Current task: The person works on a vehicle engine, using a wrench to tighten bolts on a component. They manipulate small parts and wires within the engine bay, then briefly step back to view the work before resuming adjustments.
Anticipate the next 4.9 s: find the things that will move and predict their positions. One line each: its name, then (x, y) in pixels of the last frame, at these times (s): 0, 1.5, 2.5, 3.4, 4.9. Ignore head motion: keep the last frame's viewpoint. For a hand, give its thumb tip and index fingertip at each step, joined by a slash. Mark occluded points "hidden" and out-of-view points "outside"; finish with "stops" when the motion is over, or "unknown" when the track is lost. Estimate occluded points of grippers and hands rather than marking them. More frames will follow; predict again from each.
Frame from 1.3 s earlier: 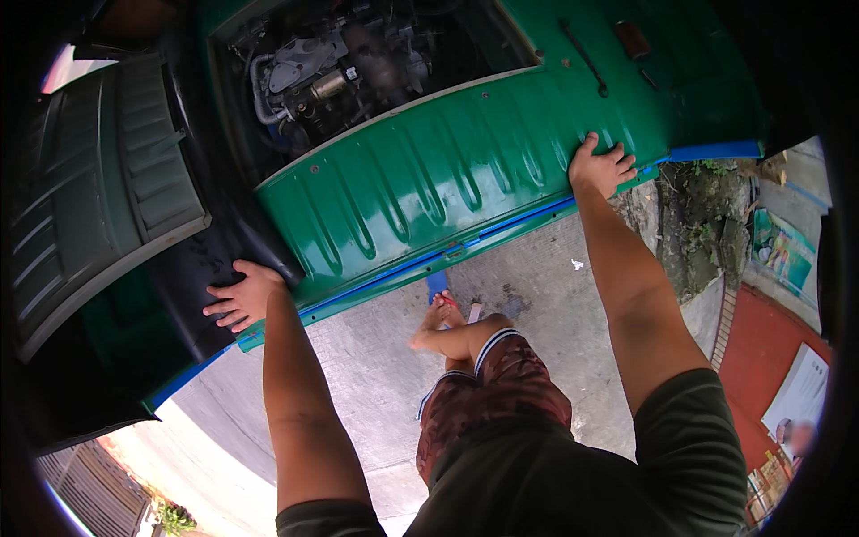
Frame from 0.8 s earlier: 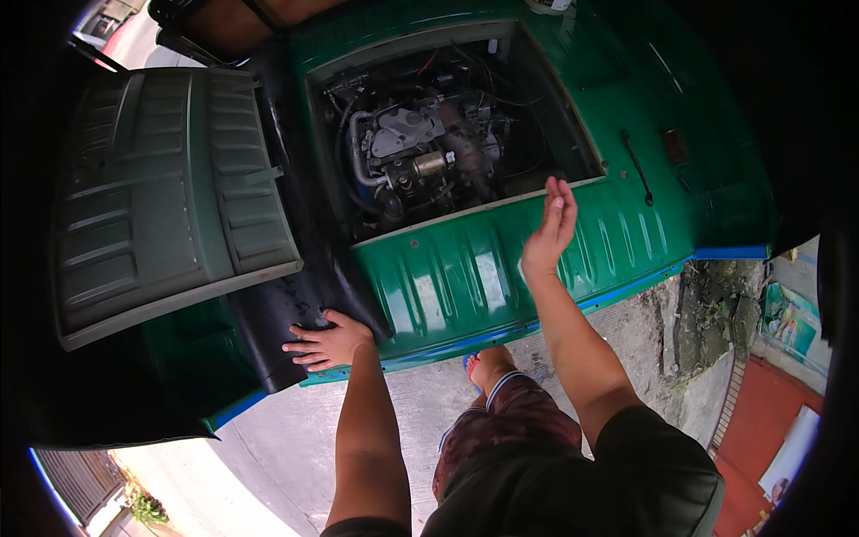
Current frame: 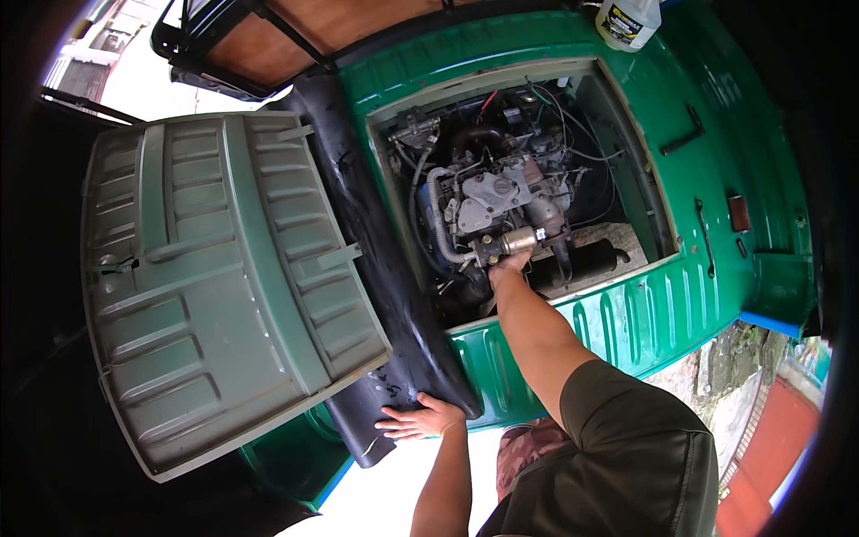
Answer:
left hand: (415, 391)/(381, 411) (394, 221)/(368, 194) (390, 211)/(364, 179) (384, 213)/(359, 180) (383, 212)/(356, 181)
right hand: (535, 240)/(515, 228) (518, 250)/(503, 241) (520, 263)/(498, 260) (512, 266)/(494, 263) (505, 262)/(486, 256)

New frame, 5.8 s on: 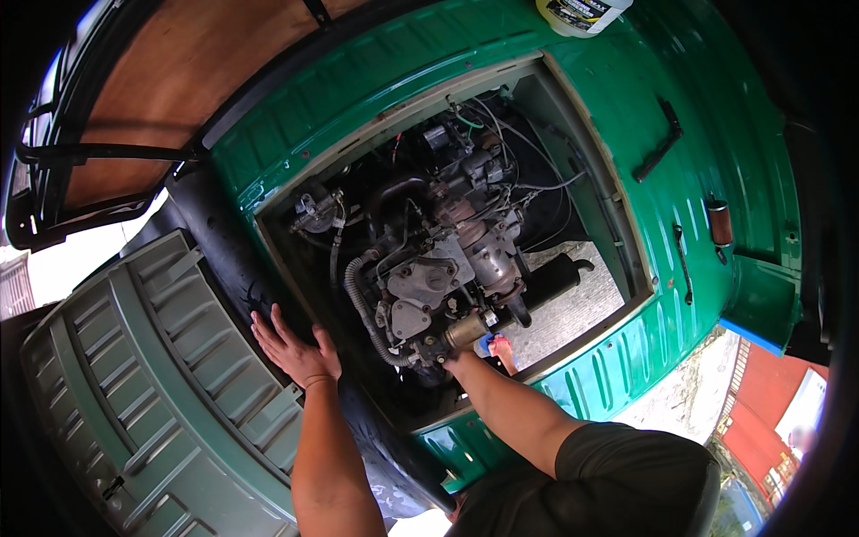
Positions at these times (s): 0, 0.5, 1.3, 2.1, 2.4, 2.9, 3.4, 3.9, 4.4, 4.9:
right hand: (466, 313)/(438, 316) (466, 315)/(449, 323) (459, 313)/(444, 319) (457, 310)/(443, 313) (456, 310)/(442, 313) (446, 309)/(433, 311) (441, 313)/(429, 314) (440, 317)/(427, 317) (439, 312)/(428, 312) (445, 312)/(435, 312)

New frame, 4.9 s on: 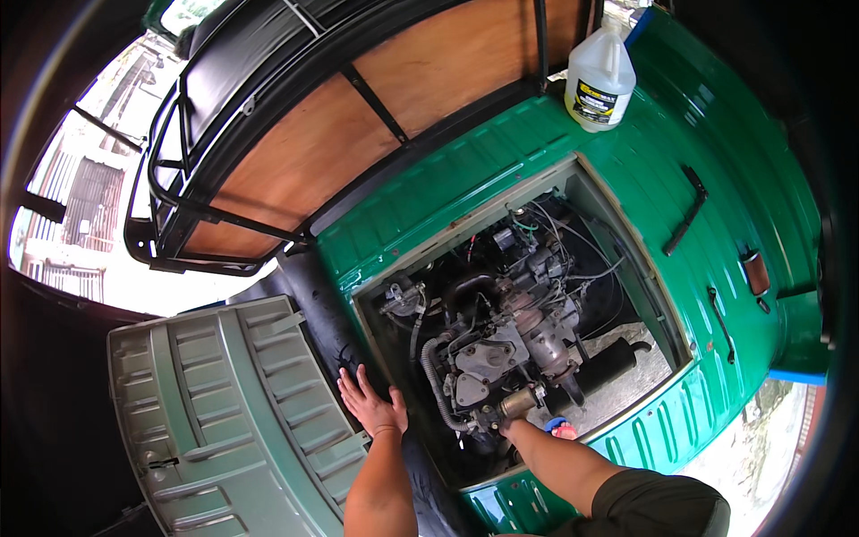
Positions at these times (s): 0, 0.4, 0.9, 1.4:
right hand: (510, 395)/(501, 394) (513, 397)/(504, 397) (520, 393)/(512, 393) (629, 306)/(634, 320)

